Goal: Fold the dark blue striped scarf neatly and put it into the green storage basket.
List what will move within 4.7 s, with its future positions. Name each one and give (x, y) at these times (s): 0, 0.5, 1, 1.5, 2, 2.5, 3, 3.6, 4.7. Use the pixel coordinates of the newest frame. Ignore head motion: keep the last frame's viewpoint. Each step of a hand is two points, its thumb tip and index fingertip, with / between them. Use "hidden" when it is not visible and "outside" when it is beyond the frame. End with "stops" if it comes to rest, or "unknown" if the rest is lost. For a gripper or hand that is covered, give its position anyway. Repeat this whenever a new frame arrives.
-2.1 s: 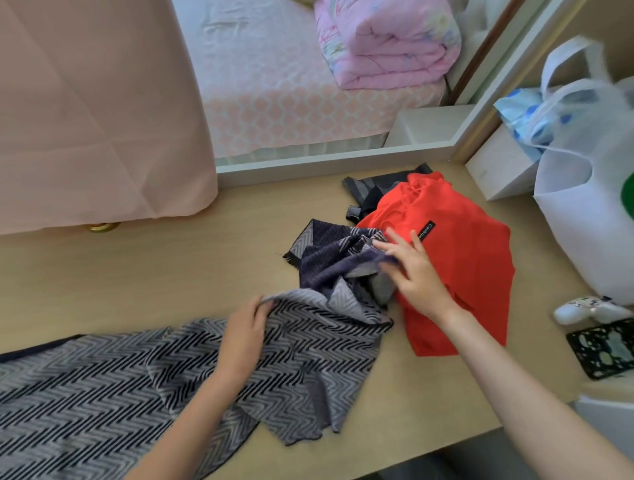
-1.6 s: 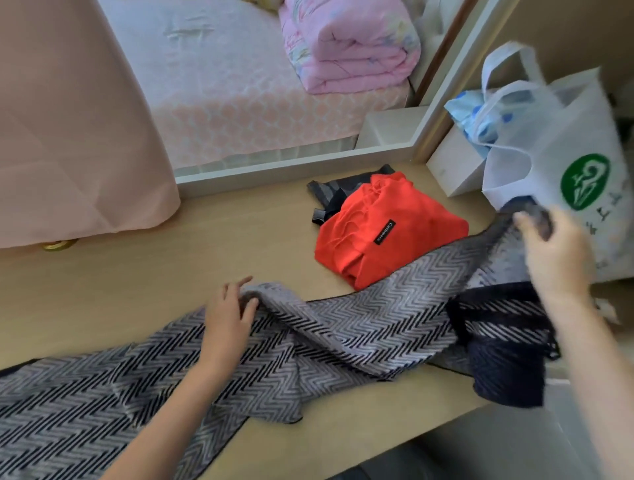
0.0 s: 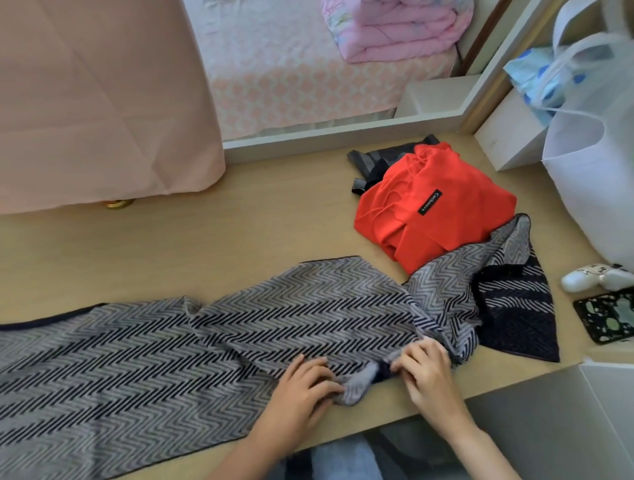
dark blue and grey striped scarf: (248, 351) (243, 361) (209, 351) (198, 363) (185, 351) (253, 343) (306, 333) (337, 319) (235, 355)
left hand: (334, 401)/(342, 392) (218, 366)/(199, 345) (210, 368)/(187, 344) (170, 381)/(143, 357) (254, 346)/(237, 316) (323, 359)/(310, 324) (400, 319)/(389, 290) (409, 267)/(422, 272) (181, 331)/(176, 324)
right hand: (405, 376)/(397, 368) (290, 316)/(293, 280) (279, 306)/(282, 262) (287, 390)/(291, 324) (363, 345)/(392, 305) (426, 405)/(446, 326) (504, 294)/(547, 294) (511, 277)/(504, 277) (308, 301)/(310, 275)

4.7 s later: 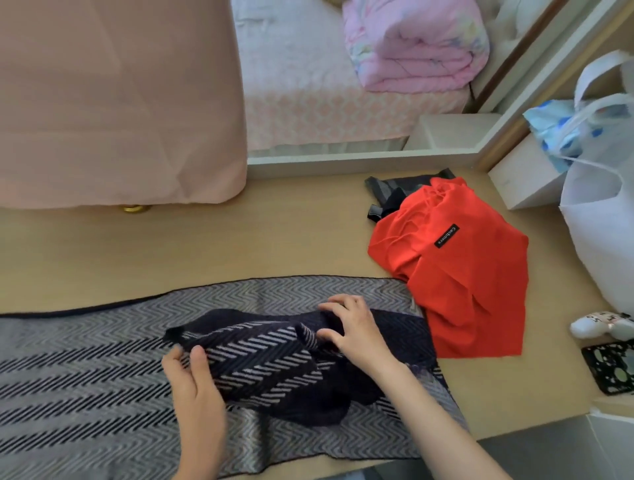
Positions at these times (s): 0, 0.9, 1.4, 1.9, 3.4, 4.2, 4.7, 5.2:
dark blue and grey striped scarf: (243, 376) (211, 386) (196, 385) (207, 370) (368, 371) (281, 359) (241, 376) (204, 392)
left hand: (193, 347)/(187, 339) (181, 359)/(152, 351) (132, 344)/(135, 330) (291, 357)/(301, 338) (454, 270)/(461, 265) (288, 444)/(290, 421) (277, 436)/(273, 438) (205, 431)/(187, 412)
right hand: (319, 325)/(321, 298) (326, 315)/(329, 311) (315, 287)/(318, 262) (378, 409)/(391, 388) (524, 463)/(527, 466) (364, 435)/(370, 425) (365, 426)/(367, 407) (275, 450)/(273, 439)

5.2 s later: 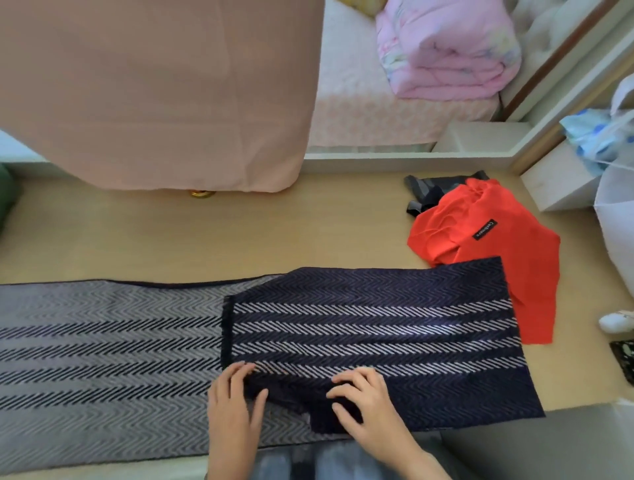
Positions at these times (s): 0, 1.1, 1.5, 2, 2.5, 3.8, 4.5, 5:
dark blue and grey striped scarf: (267, 351) (153, 359) (147, 370) outside outside outside outside outside
left hand: (267, 386)/(253, 367) (223, 387)/(230, 385) (176, 416)/(180, 409) outside outside outside outside outside
right hand: (332, 402)/(328, 395) (252, 323)/(249, 311) (222, 292)/(222, 294) outside outside outside (6, 271)/(5, 271) (47, 294)/(56, 290)

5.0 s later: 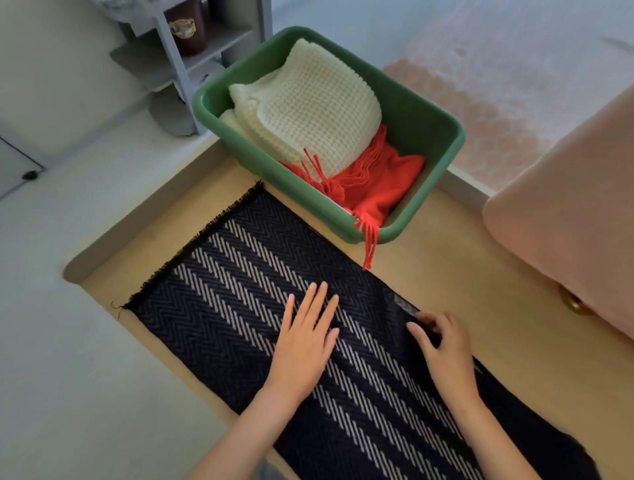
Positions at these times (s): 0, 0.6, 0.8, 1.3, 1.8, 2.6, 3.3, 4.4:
dark blue and grey striped scarf: (342, 361) (353, 376) (358, 382) (360, 385) (410, 417) (453, 454) outside outside
left hand: (333, 325)/(331, 296) (339, 336)/(333, 299) (356, 346)/(351, 310) (474, 429)/(455, 385) (469, 431)/(454, 383) (500, 441)/(474, 389) outside/(560, 458) outside
right hand: (409, 323)/(412, 320) (457, 334)/(462, 343) (472, 349)/(474, 350) (566, 462)/(566, 451) outside outside outside outside

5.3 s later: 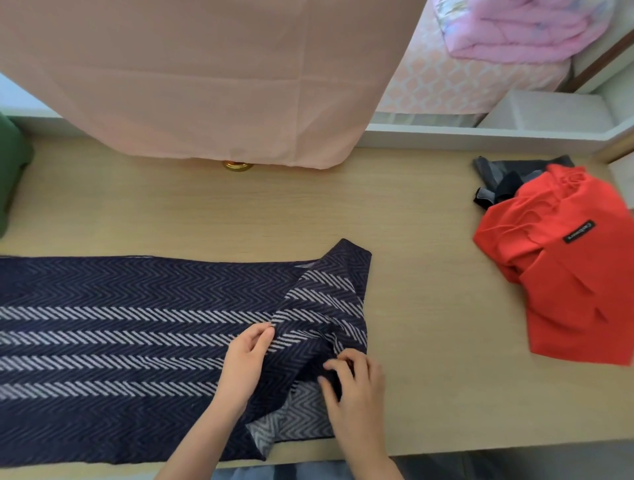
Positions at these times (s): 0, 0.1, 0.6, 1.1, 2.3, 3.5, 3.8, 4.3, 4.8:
dark blue and grey striped scarf: (183, 356) (186, 357) (224, 359) (240, 359) (276, 339) (278, 339) (252, 349) (149, 361) (9, 397)
left hand: (273, 326)/(282, 325) (275, 325)/(284, 323) (295, 340)/(287, 307) (318, 331)/(307, 299) (319, 252)/(318, 244) (439, 352)/(417, 311) (393, 331)/(390, 320) (339, 349)/(317, 338) (79, 446)/(61, 450)
right hand: (317, 381)/(326, 367) (338, 376)/(340, 376) (440, 440)/(441, 414) (437, 399)/(442, 408) (423, 257)/(428, 252) (421, 325)/(424, 321) (425, 306)/(406, 286) (317, 310)/(321, 297) (74, 312)/(68, 300)

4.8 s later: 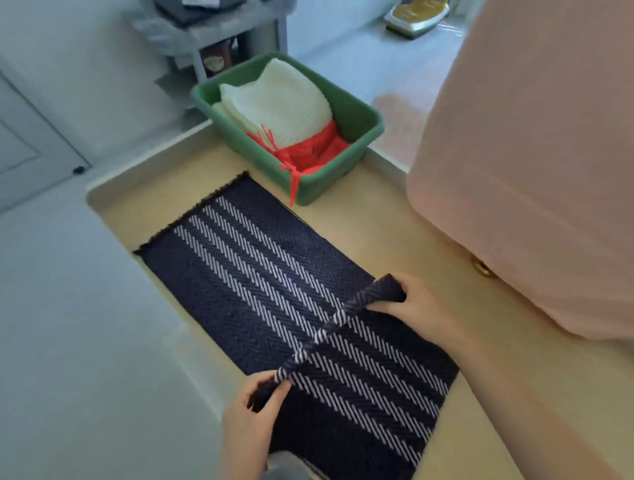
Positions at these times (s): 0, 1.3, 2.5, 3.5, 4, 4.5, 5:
dark blue and grey striped scarf: (292, 322) (233, 252) (321, 308) (386, 378) (385, 370) (400, 376) (403, 377)
left hand: (292, 388)/(289, 383) (142, 219)/(143, 229) (329, 363)/(311, 325) outside/(487, 462) (474, 443)/(463, 422) (452, 435)/(447, 395) (457, 435)/(447, 392)
right hand: (364, 304)/(367, 294) (242, 169)/(252, 166) (339, 323)/(349, 290) (519, 441)/(519, 437) (488, 461)/(487, 458) outside/(534, 469) (535, 476)/outside

